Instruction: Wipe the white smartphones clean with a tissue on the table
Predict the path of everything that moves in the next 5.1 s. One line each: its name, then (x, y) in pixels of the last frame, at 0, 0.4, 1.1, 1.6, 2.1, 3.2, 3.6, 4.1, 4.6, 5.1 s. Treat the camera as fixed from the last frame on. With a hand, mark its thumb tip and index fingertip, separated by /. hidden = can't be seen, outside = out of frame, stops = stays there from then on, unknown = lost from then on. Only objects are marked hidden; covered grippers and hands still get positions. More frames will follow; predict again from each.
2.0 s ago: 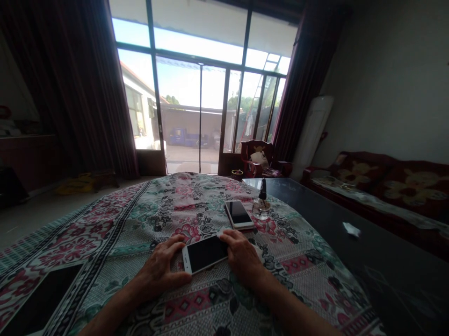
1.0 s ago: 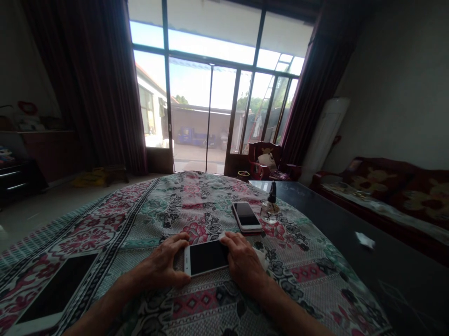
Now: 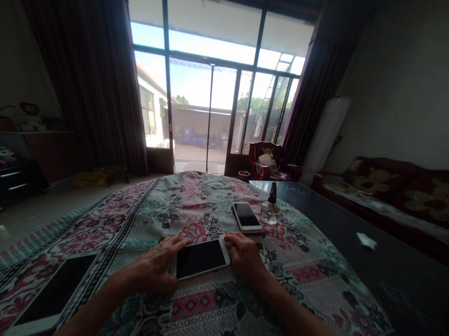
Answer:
white smartphone: (199, 259) (199, 258) (201, 257) (197, 258) (196, 258) (196, 243) (193, 242) (192, 239) (198, 247) (201, 249)
folded white tissue: (225, 238) (222, 246) (221, 242) (220, 241) (219, 248) (221, 230) (213, 233) (217, 228) stops
left hand: (166, 278)/(187, 241) (172, 280)/(192, 241) (191, 274)/(200, 244) (187, 275)/(190, 244) (188, 275)/(190, 247) (199, 257)/(205, 237) (195, 251)/(202, 235) (195, 250)/(202, 234) (198, 262)/(208, 238) (202, 265)/(211, 239)
right hand: (234, 247)/(222, 241) (232, 251)/(223, 254) (229, 250)/(218, 244) (226, 249)/(218, 249) (226, 257)/(219, 255) (228, 235)/(221, 229) (218, 243)/(210, 237) (226, 239)/(216, 233) (224, 236)/(215, 231) (226, 233)/(217, 228)

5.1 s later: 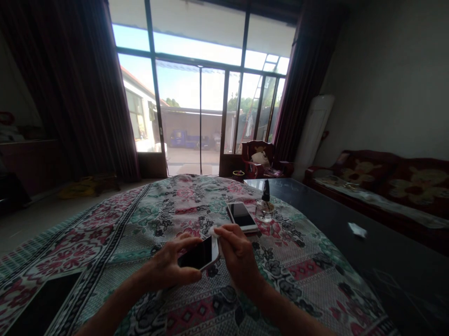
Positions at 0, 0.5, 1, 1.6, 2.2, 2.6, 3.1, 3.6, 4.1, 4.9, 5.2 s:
white smartphone: (196, 255) (195, 253) (190, 250) (192, 253) (195, 266) (192, 270) (170, 267) (191, 271) stops
folded white tissue: (213, 231) (211, 234) (207, 237) (211, 233) (211, 238) (207, 248) (206, 249) (198, 256) (186, 257) (190, 287) (175, 255)
left hand: (197, 272)/(206, 243) (197, 270)/(204, 241) (192, 266)/(200, 239) (194, 271)/(204, 243) (192, 288)/(206, 251) (191, 292)/(203, 257) (175, 243)/(171, 241) (169, 253)/(175, 248) (169, 257)/(176, 252) (169, 258)/(176, 251) (169, 257)/(177, 247)
right hand: (221, 236)/(211, 231) (219, 238)/(209, 234) (216, 243)/(206, 238) (218, 240)/(208, 235) (220, 240)/(210, 238) (217, 250)/(206, 250) (215, 250)/(204, 251) (211, 261)/(198, 262) (193, 260)/(184, 270) (201, 293)/(193, 309) (184, 258)/(172, 265)

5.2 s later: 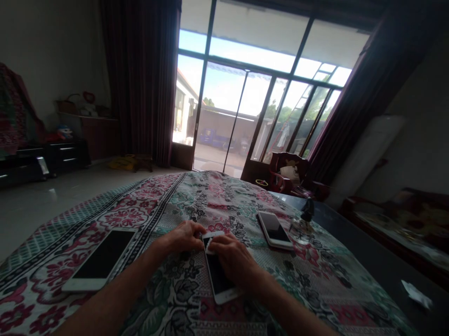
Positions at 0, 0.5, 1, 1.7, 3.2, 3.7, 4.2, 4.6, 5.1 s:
white smartphone: (222, 266) (222, 268) (226, 269) (225, 262) (224, 252) (222, 245) stops
folded white tissue: (210, 245) (209, 232) (214, 229) (220, 233) (243, 260) (242, 246) stops
left hand: (203, 246)/(208, 238) (208, 238)/(208, 242) (218, 310)/(218, 233) (220, 300)/(205, 234) (226, 279)/(203, 230) (219, 255)/(202, 223) (217, 254)/(203, 223) (217, 254)/(204, 224) (210, 254)/(204, 227)
right hand: (218, 251)/(207, 254) (218, 237)/(209, 237) (221, 234)/(216, 239) (226, 236)/(222, 238) (251, 271)/(243, 267) (246, 258)/(240, 249) (235, 288)/(238, 249) (238, 275)/(239, 248) (247, 266)/(241, 247)

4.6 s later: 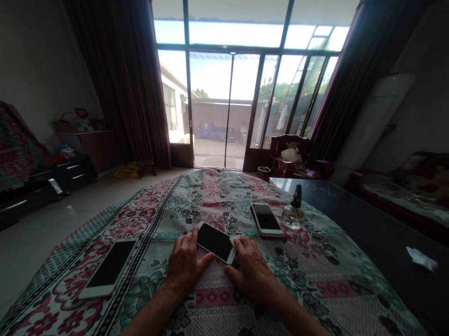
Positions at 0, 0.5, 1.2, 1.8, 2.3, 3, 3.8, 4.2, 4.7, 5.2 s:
folded white tissue: (235, 240) (236, 238) (237, 238) (229, 230) (233, 245) (233, 228) (238, 230) (236, 230) (234, 231) (224, 236)
left hand: (211, 251)/(197, 225) (205, 251)/(197, 228) (203, 248)/(195, 228) (197, 252)/(198, 227) (197, 253)/(198, 227) (200, 253)/(197, 228) (206, 257)/(197, 229) (203, 259)/(198, 227) (206, 257)/(203, 228) (210, 258)/(207, 226)
right hand: (230, 267)/(230, 243) (239, 258)/(233, 241) (241, 250)/(236, 241) (237, 237)/(226, 234) (245, 256)/(228, 247) (237, 241)/(231, 230) (236, 240)/(234, 229) (235, 240)/(233, 231) (239, 235)/(232, 229) (229, 243)/(221, 238)

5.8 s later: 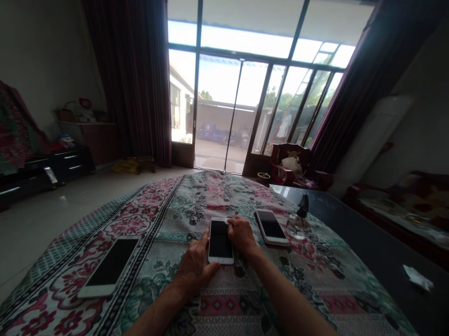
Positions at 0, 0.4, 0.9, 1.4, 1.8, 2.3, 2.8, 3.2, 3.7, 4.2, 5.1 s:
folded white tissue: (227, 221) (228, 238) (228, 241) (228, 220) (228, 239) (227, 253) (211, 227) (219, 247) (224, 224) (226, 220) (226, 232)
right hand: (231, 224)/(225, 223) (234, 245)/(224, 242) (235, 246)/(225, 247) (230, 222)/(225, 223) (234, 248)/(225, 245) (234, 261)/(227, 266) (214, 230)/(211, 236) (226, 256)/(218, 259) (230, 226)/(223, 228) (230, 225)/(225, 223) (232, 240)/(225, 234)

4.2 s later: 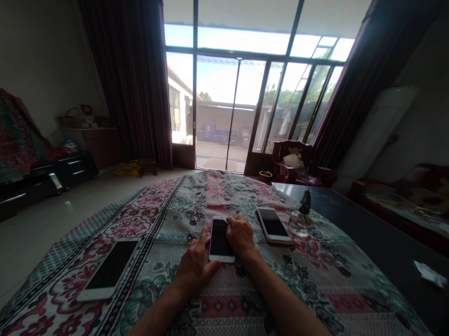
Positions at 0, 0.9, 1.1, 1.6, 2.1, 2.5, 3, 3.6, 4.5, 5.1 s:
folded white tissue: (227, 219) (227, 232) (227, 238) (227, 252) (229, 257) (228, 237) (228, 219) (228, 230) (227, 220) (229, 248)
right hand: (230, 224)/(226, 222) (232, 240)/(225, 233) (233, 246)/(226, 240) (233, 261)/(225, 253) (235, 264)/(227, 260) (233, 243)/(226, 242) (231, 222)/(226, 223) (233, 236)/(226, 233) (230, 223)/(225, 224) (236, 256)/(227, 255)

